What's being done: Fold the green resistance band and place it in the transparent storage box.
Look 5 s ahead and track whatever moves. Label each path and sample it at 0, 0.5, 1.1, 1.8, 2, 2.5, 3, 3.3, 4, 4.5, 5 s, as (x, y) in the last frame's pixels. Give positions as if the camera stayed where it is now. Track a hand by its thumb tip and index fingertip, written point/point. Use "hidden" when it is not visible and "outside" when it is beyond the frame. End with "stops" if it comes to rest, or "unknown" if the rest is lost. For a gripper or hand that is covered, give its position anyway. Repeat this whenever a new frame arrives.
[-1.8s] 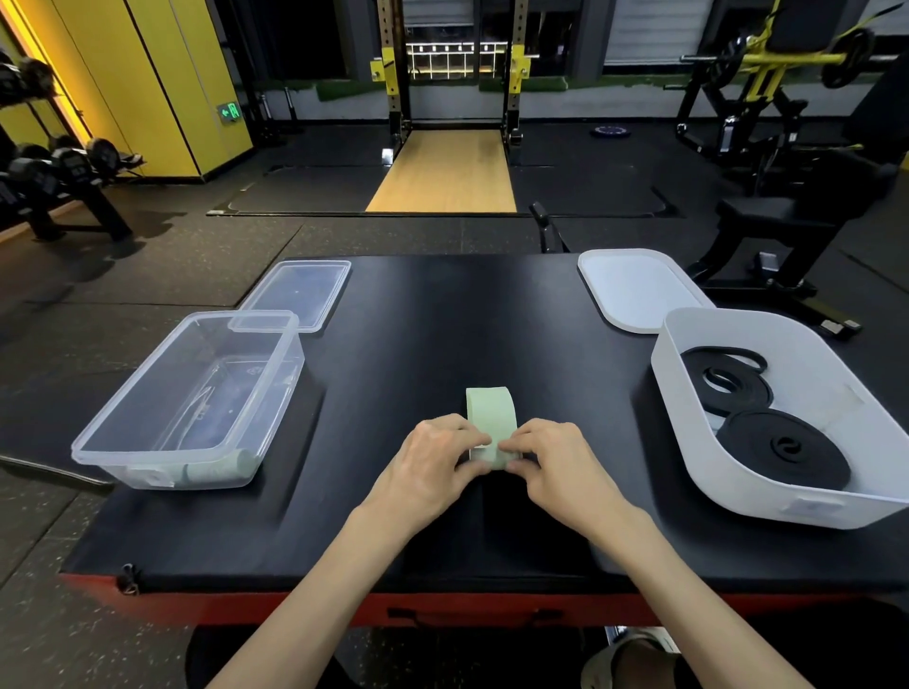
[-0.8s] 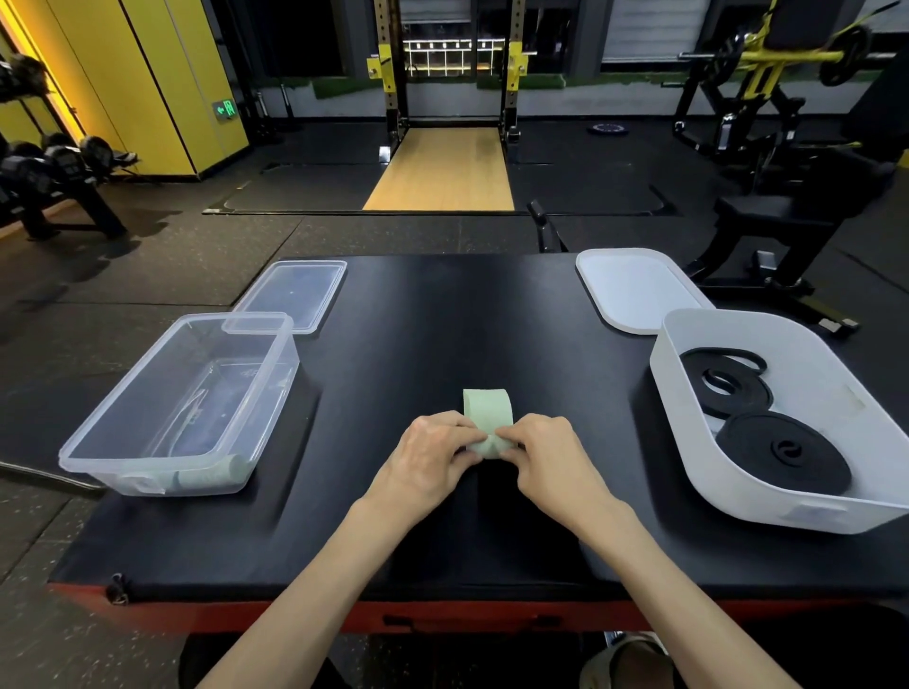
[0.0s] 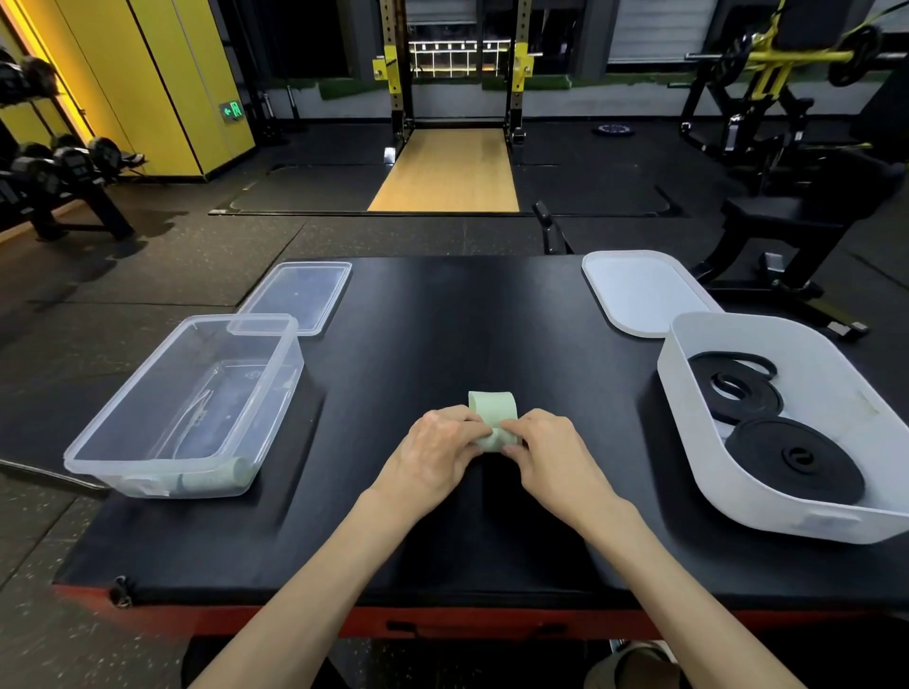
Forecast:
green resistance band: (494, 423) (492, 416) (491, 413) (497, 458) (499, 454) (495, 454) (496, 444) (495, 438) (490, 442) (412, 440) (282, 397)
left hand: (481, 440)/(481, 439) (479, 440)/(485, 427) (478, 433)/(482, 416) (482, 473)/(491, 457) (477, 461)/(477, 463) (492, 452)/(499, 444) (490, 443)/(490, 432) (503, 447)/(486, 432) (495, 461)/(481, 434) (424, 457)/(427, 427) (281, 407)/(284, 392)
right hand: (507, 440)/(506, 436) (514, 428)/(503, 432) (510, 429)/(499, 419) (513, 469)/(506, 463) (508, 463)/(499, 440) (505, 451)/(484, 445) (505, 444)/(498, 424) (507, 440)/(499, 421) (496, 463)/(503, 438) (421, 458)/(418, 438) (341, 399)/(358, 371)

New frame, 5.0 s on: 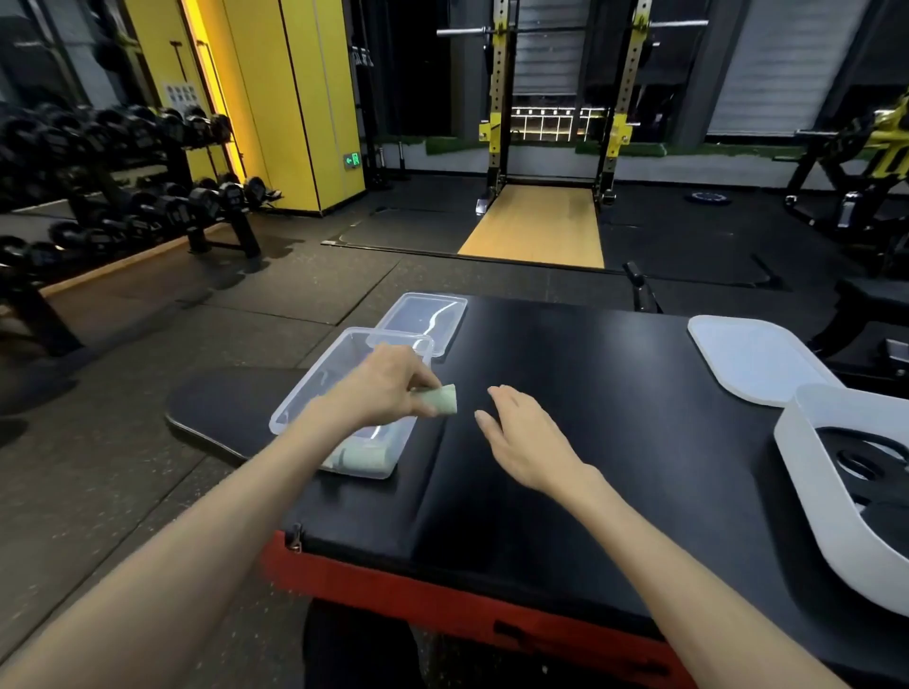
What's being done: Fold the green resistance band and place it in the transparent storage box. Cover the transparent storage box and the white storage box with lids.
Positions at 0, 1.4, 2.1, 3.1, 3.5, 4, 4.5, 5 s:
green resistance band: (436, 401) (372, 438) stops
transparent lid: (420, 324) (420, 324) (420, 324) (420, 324) (420, 324) (416, 324) (407, 285) (371, 348)
left hand: (437, 409)/(438, 397) (359, 438)/(374, 434) (371, 435)/(370, 430) (402, 327)/(402, 331) (390, 305)/(393, 310) (378, 323)/(380, 324) (364, 289)/(366, 289) (315, 310)/(331, 321)
right hand: (481, 411)/(491, 390) (466, 441)/(468, 423) (466, 441)/(469, 421) (457, 353)/(455, 362) (451, 313)/(444, 322) (456, 333)/(455, 322) (449, 300)/(450, 300) (439, 343)/(434, 349)

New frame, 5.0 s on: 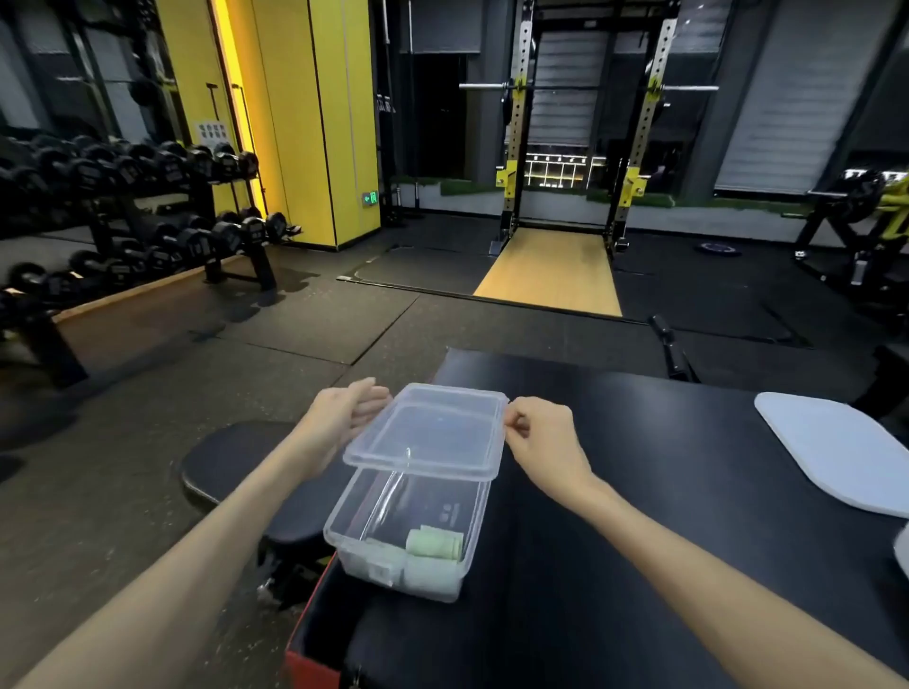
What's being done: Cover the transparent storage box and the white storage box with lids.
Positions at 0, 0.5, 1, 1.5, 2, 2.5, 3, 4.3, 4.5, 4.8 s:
transparent lid: (432, 429) (422, 476) (422, 475) (424, 479) (423, 481) (417, 449) stops
white lid: (842, 449) (842, 449) (842, 449) (842, 449) (842, 449) (842, 449) (842, 449) (852, 450) (882, 429) outside
left hand: (377, 388)/(391, 399) (391, 464)/(388, 434) (430, 448)/(417, 421) (415, 445)/(407, 468) (431, 444)/(413, 439) (554, 421)/(542, 441) (825, 429)/(807, 439) (808, 464)/(786, 443) (842, 456)/(833, 439) outside
right hand: (512, 430)/(508, 438) (518, 476)/(508, 481) (446, 444)/(472, 421) (445, 449)/(476, 417) (445, 450)/(472, 423) (588, 452)/(585, 467) outside outside outside outside

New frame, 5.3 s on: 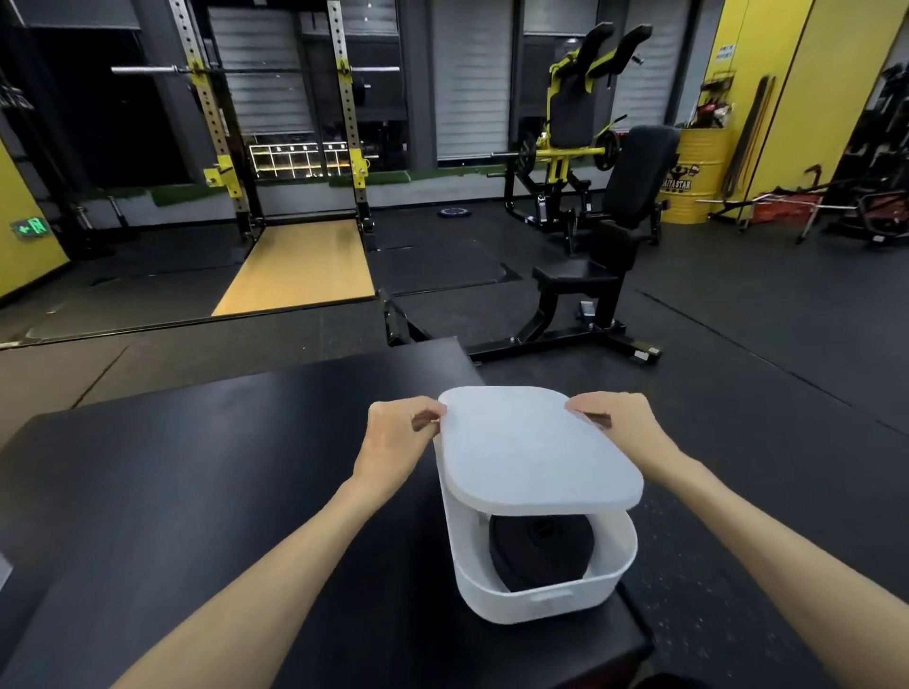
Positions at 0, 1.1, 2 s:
white lid: (533, 448) (530, 486) (524, 487)
left hand: (437, 424)/(446, 413) (491, 437)/(469, 405) (482, 444)/(462, 420)
right hand: (582, 421)/(572, 430) (532, 436)/(538, 433) (521, 436)/(524, 418)

